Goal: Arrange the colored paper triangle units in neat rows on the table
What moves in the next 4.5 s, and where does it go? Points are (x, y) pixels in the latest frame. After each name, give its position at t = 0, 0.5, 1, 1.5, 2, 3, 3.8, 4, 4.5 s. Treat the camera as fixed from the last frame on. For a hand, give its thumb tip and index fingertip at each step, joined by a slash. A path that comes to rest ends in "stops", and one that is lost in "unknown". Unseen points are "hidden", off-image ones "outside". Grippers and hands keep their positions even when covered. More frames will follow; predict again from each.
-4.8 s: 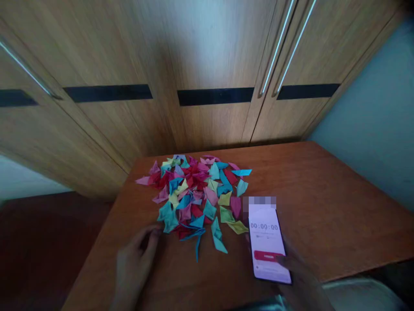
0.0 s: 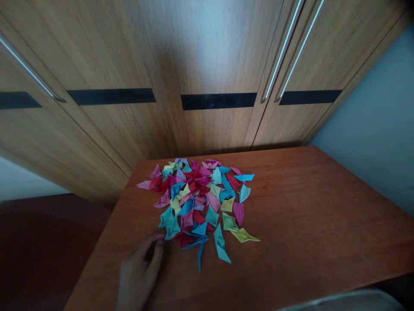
light green paper unit: (229, 222) (229, 222) (229, 222) (229, 222) (229, 222) (233, 232) (214, 206) stops
left hand: (162, 241)/(164, 238) (162, 242)/(163, 239) (162, 233)/(160, 220) (180, 215)/(182, 208) (194, 199)/(200, 197) (188, 204)/(189, 196) (204, 212)/(207, 208) stops

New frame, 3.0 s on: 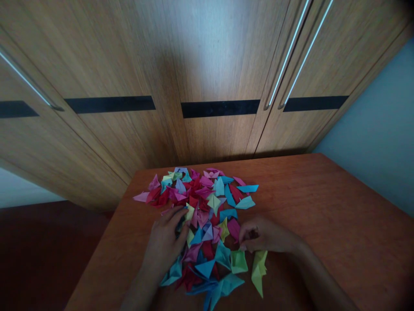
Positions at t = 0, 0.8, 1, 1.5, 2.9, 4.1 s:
light green paper unit: (239, 261) (217, 230) (216, 228) (215, 227) (261, 166) (261, 165)
left hand: (188, 221)/(190, 210) (206, 233)/(209, 227) (203, 231)/(205, 225) (204, 232)/(207, 226) (192, 225)/(198, 218) (162, 282)/(168, 272)
right hand: (241, 249)/(242, 250) (229, 227)/(229, 229) (230, 225)/(230, 226) (229, 230)/(224, 226) (267, 170)/(267, 170) (260, 181)/(261, 191)

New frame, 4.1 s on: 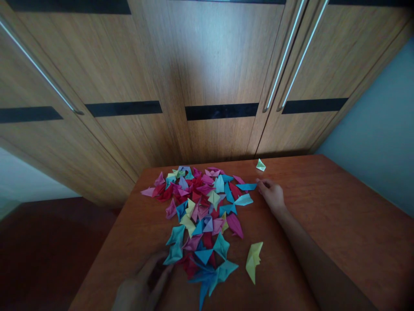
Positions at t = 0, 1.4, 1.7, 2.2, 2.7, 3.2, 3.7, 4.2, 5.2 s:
yellow paper unit: (254, 260) (254, 260) (254, 260) (254, 260) (254, 260) (254, 260) (254, 259) (232, 205) (225, 191)
light blue paper unit: (173, 255) (245, 176) (269, 163) stops
teal paper unit: (224, 273) (224, 273) (224, 273) (224, 273) (224, 273) (224, 273) (222, 274) (225, 276) (222, 203)
left hand: (165, 265)/(170, 258) (232, 178)/(237, 176) (213, 184)/(217, 183) (192, 199)/(196, 198) (189, 201)/(191, 197) (198, 284)/(206, 250) (203, 256)/(215, 242) (225, 280)/(229, 254) (220, 206)/(224, 198)
right hand: (258, 179)/(259, 189) (253, 180)/(250, 179) (275, 169)/(273, 170) (272, 165)/(272, 166) (275, 168)/(276, 167) (229, 222)/(222, 210) (264, 262)/(248, 241) (238, 210)/(234, 207) (233, 197)/(228, 194)

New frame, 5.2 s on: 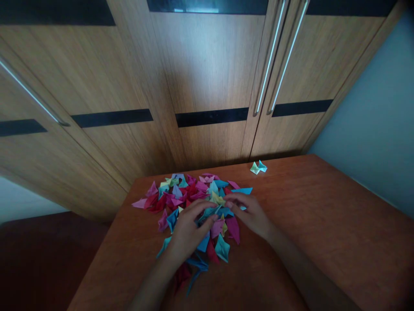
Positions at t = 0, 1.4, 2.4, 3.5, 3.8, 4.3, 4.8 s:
teal paper unit: (217, 212) (214, 216) (216, 221) stops
left hand: (215, 216)/(218, 207) (205, 219)/(208, 215) (211, 224)/(218, 221) (206, 223)/(211, 218) (208, 223)/(212, 220) (210, 224)/(213, 223) (210, 223)/(216, 218)
right hand: (228, 205)/(223, 202) (220, 221)/(217, 214) (221, 222)/(220, 227) (220, 223)/(218, 221) stops

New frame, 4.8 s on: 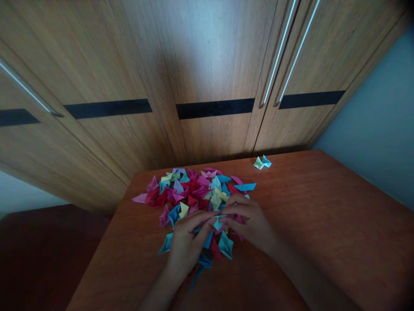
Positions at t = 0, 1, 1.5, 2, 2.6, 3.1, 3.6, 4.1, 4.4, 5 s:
left hand: (213, 220)/(220, 215) (211, 223)/(214, 222) (209, 226)/(218, 221) (210, 224)/(217, 218) (214, 224)/(208, 217) (218, 226)/(214, 219) (215, 224)/(216, 222) (212, 222)/(216, 217) (211, 222)/(216, 219) (211, 222)/(216, 221)
right hand: (221, 220)/(220, 220) (224, 221)/(218, 220) (228, 226)/(220, 223) (225, 222)/(217, 221) (218, 235)/(215, 225) (224, 221)/(221, 217) stops

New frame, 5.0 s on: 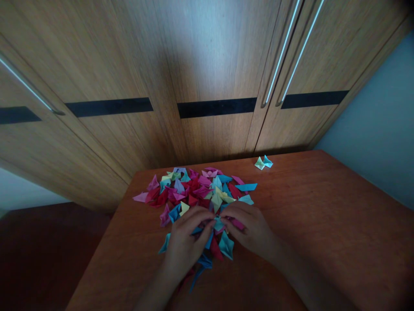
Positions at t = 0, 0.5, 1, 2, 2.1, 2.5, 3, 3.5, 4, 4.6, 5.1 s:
teal paper unit: (218, 224) (210, 212) (216, 216) (214, 211) (214, 209) (219, 207) (283, 158) (276, 160) stops
left hand: (212, 222)/(217, 221) (201, 216)/(206, 217) (206, 220)/(214, 218) (200, 215)/(202, 214) (198, 212)/(198, 211) (201, 212)/(200, 202) (206, 216)/(208, 211) (205, 215)/(207, 212) (204, 215)/(207, 212) (197, 234)/(202, 216) (198, 225)/(206, 213)
right hand: (224, 221)/(219, 220) (233, 211)/(228, 213) (228, 217)/(224, 218) (232, 215)/(228, 216) (234, 213)/(229, 215) (237, 209)/(233, 210) (293, 165)/(293, 165) (280, 166)/(282, 166) (279, 167)/(282, 166) (234, 217)/(228, 207) (228, 214)/(220, 209)

